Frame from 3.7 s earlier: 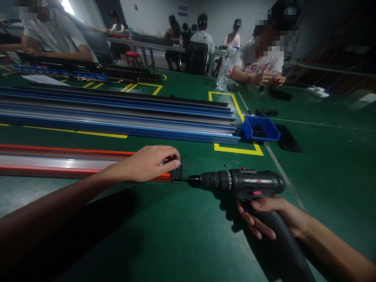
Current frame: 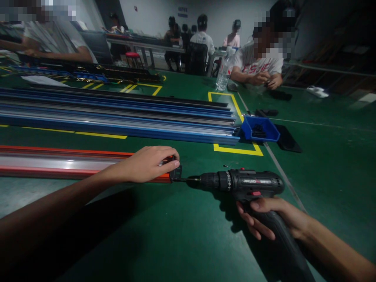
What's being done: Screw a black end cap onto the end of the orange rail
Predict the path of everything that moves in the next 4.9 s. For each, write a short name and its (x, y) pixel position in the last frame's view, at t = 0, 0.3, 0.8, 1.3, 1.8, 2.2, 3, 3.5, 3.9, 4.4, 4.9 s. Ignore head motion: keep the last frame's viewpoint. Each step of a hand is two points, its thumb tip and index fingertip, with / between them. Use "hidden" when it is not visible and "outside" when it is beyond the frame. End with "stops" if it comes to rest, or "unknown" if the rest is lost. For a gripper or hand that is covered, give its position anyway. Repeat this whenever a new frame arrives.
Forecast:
right hand: (254, 207)/(241, 212) (253, 206)/(240, 212) (254, 206)/(238, 212) (254, 207)/(238, 212) (255, 208)/(247, 217) (255, 209)/(246, 216) (254, 208)/(245, 215) stops

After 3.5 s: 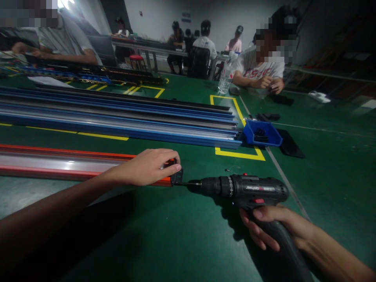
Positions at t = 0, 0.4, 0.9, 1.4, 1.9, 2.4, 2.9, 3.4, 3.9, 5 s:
black cordless drill: (256, 197) (256, 198) (256, 198) (256, 198) (257, 197) (286, 177) (304, 170) (297, 174) (287, 177) (250, 170)
small screw: (227, 170) (227, 170) (227, 170) (227, 170) (227, 170) (227, 170) (227, 170) hidden hidden (181, 137)
left hand: (181, 166)/(177, 168) (181, 166)/(178, 168) (181, 166)/(178, 168) (181, 166)/(178, 167) (179, 178)/(195, 162) unknown
right hand: (256, 215)/(246, 221) (256, 214)/(244, 220) (257, 215)/(247, 222) (258, 215)/(245, 220) (263, 217)/(244, 217) (287, 188)/(268, 183) (305, 183)/(289, 174) (297, 185)/(282, 177) (284, 189)/(272, 181) (251, 182)/(238, 176)

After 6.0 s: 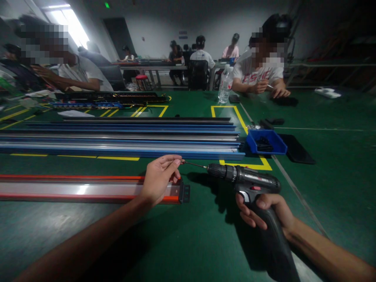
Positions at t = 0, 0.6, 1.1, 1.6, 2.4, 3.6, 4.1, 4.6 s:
small screw: (183, 161) (184, 163) (185, 162) (187, 175) (185, 179) stops
left hand: (184, 161)/(182, 159) (186, 163)/(183, 162) (182, 158)/(178, 151) (186, 173)/(180, 178) (184, 174)/(173, 179) (183, 174)/(172, 178) (183, 173)/(174, 180) (184, 174)/(176, 180)

